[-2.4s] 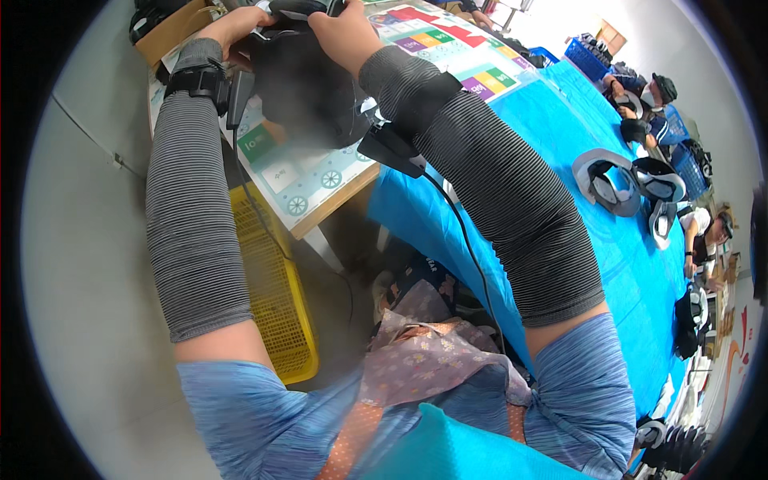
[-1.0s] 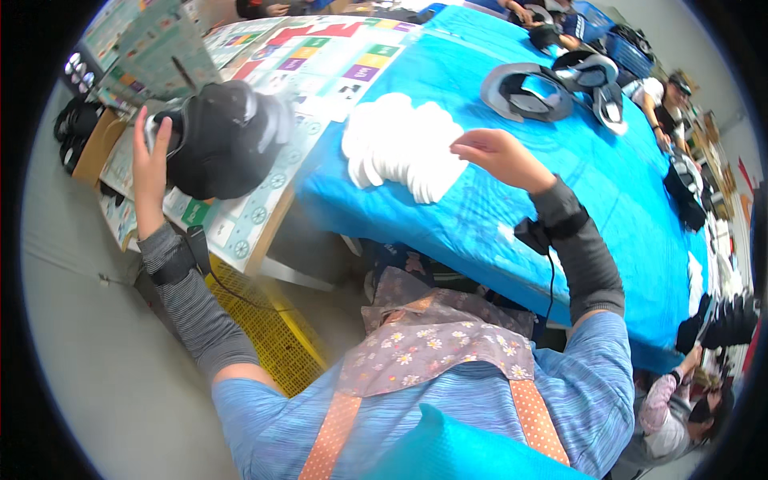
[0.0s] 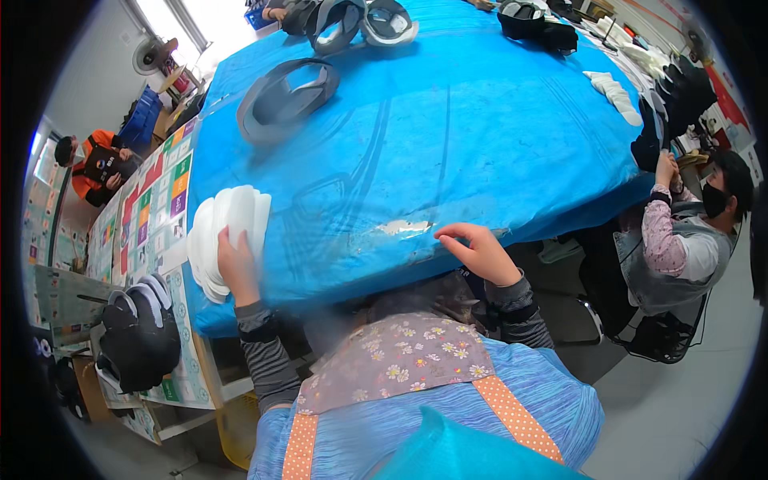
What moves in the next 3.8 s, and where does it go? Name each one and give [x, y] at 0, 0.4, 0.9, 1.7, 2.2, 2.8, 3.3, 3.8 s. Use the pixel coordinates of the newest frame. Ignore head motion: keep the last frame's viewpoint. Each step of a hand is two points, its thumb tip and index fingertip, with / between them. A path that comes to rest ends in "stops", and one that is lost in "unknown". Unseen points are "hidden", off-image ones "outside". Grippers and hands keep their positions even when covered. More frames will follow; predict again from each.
white heel stiffener strip: [241, 222] [352, 254] [349, 238] [402, 198] [413, 194] [434, 204] [455, 210] [404, 232]
left hand: [243, 233]/[227, 225] [333, 246]/[340, 227] [322, 239]/[314, 203] [384, 216]/[397, 175] [392, 204]/[423, 182] [408, 214]/[444, 183] [345, 181]/[357, 144] [402, 260]/[393, 204]
right hand: [441, 242]/[436, 237] [391, 243]/[372, 221] [386, 244]/[383, 241] [389, 225]/[407, 203] [397, 207]/[410, 197] [421, 227]/[439, 202] [449, 242]/[479, 207] [416, 266]/[427, 229]

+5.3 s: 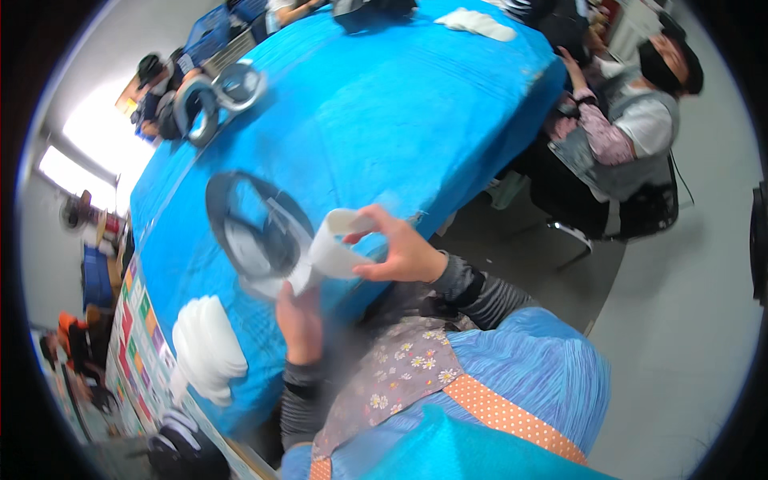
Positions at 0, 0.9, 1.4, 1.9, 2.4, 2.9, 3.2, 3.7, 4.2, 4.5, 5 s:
white heel stiffener strip: [334, 244] [360, 222] [274, 230] [250, 234] [245, 232] [245, 233] [246, 232] [244, 232] [243, 232] [242, 237] [246, 254]
black shoe upper with grey lining: [262, 236] [305, 242] [310, 248] stops
left hand: [286, 282]/[295, 267] [213, 213]/[234, 192] [224, 237]/[227, 203] [223, 229]/[234, 201] [216, 230]/[234, 207] [214, 234]/[231, 212] unknown
right hand: [355, 275]/[353, 220] [369, 245]/[385, 192] [303, 271]/[313, 212] [277, 265]/[286, 214] [275, 253]/[279, 202] [273, 252]/[280, 211] [274, 251]/[281, 211] [272, 252]/[279, 211] [271, 250]/[278, 210] [269, 254]/[277, 213] [268, 258]/[273, 221]

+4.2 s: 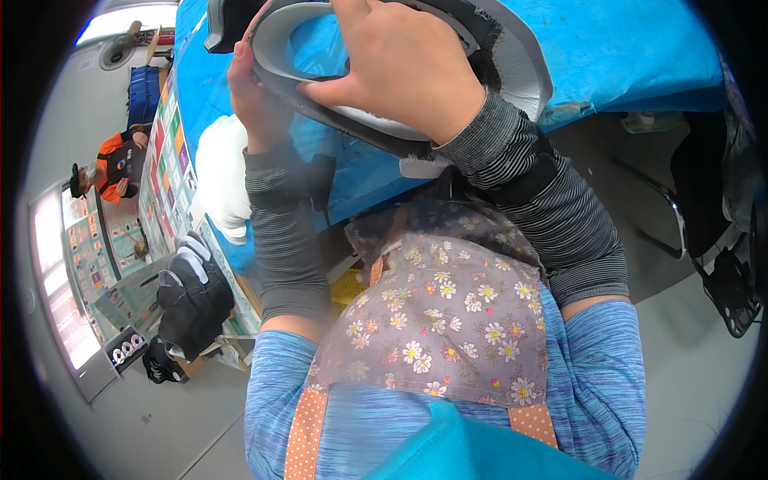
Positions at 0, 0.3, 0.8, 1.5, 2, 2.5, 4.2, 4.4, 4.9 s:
white heel stiffener strip: [271, 41] [268, 49] [275, 75] [271, 76] [283, 76] [269, 61] hidden hidden hidden
black shoe upper with grey lining: [402, 76] [399, 77] [397, 81] [397, 87] [392, 87] [397, 70] [394, 77] [397, 91] [400, 118]
left hand: [222, 54]/[257, 25] [216, 60]/[256, 30] [297, 28]/[293, 17] [288, 41]/[277, 42] [300, 25]/[290, 25] [203, 37]/outside [241, 84]/[267, 20] [300, 47]/[259, 21] [298, 35]/[286, 31]
right hand: [320, 72]/[347, 8] [314, 78]/[343, 13] [312, 82]/[335, 25] [306, 113]/[333, 35] [311, 107]/[332, 51] [326, 92]/[311, 83] outside outside [307, 19]/[309, 19]

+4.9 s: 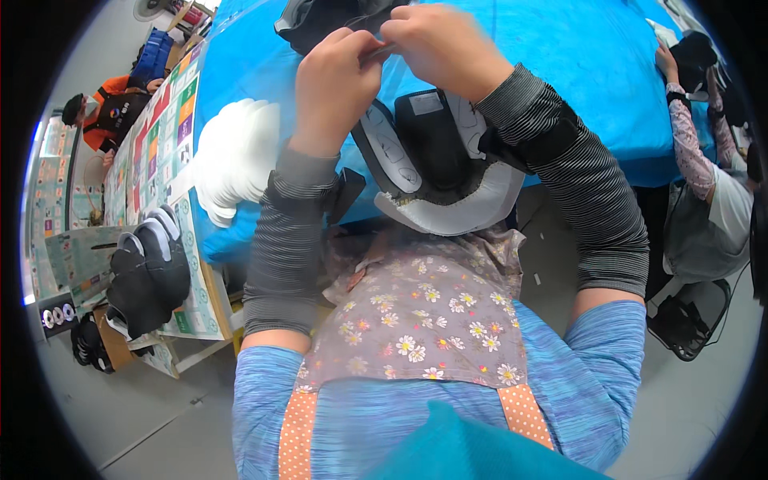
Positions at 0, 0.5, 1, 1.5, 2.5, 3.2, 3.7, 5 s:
black shoe upper with grey lining: [434, 139] [430, 142] [431, 140] [431, 136] [436, 142] [448, 138] [453, 139] [430, 139]
left hand: [384, 51]/[375, 44] [381, 55]/[374, 47] [376, 60]/[367, 53] [369, 73]/[363, 68] [400, 73]/[383, 91] [423, 82]/[382, 97] [416, 73]/[401, 70] [395, 38]/[401, 37]
right hand: [401, 42]/[402, 43] [407, 45]/[406, 45] [417, 38]/[418, 39] [419, 34]/[420, 33] [444, 50]/[459, 48] [482, 67]/[490, 63] [503, 81]/[504, 67] [470, 61]/[466, 48]

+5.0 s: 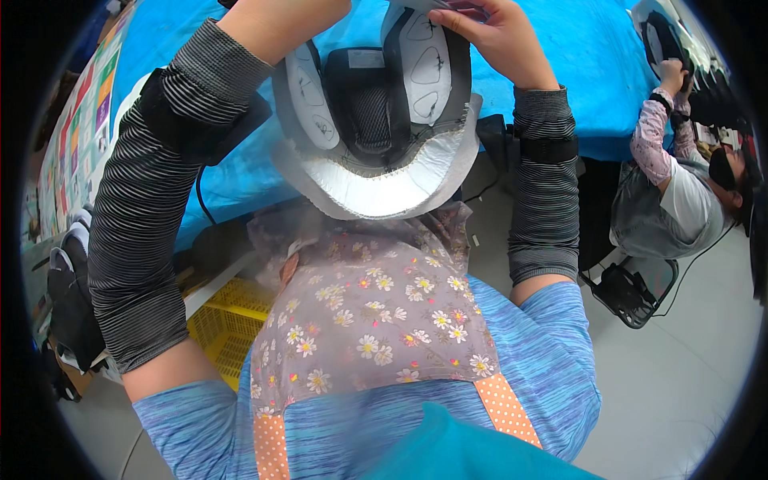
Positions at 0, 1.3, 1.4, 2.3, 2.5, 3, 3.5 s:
black shoe upper with grey lining: [372, 106] [343, 108] [343, 108] [341, 106] [344, 104] [346, 106] [357, 60]
left hand: outside outside outside outside outside outside [297, 250]/[310, 223]
right hand: [430, 16]/[426, 2] [375, 13]/outside [376, 12]/outside outside outside [403, 9]/[401, 2] outside

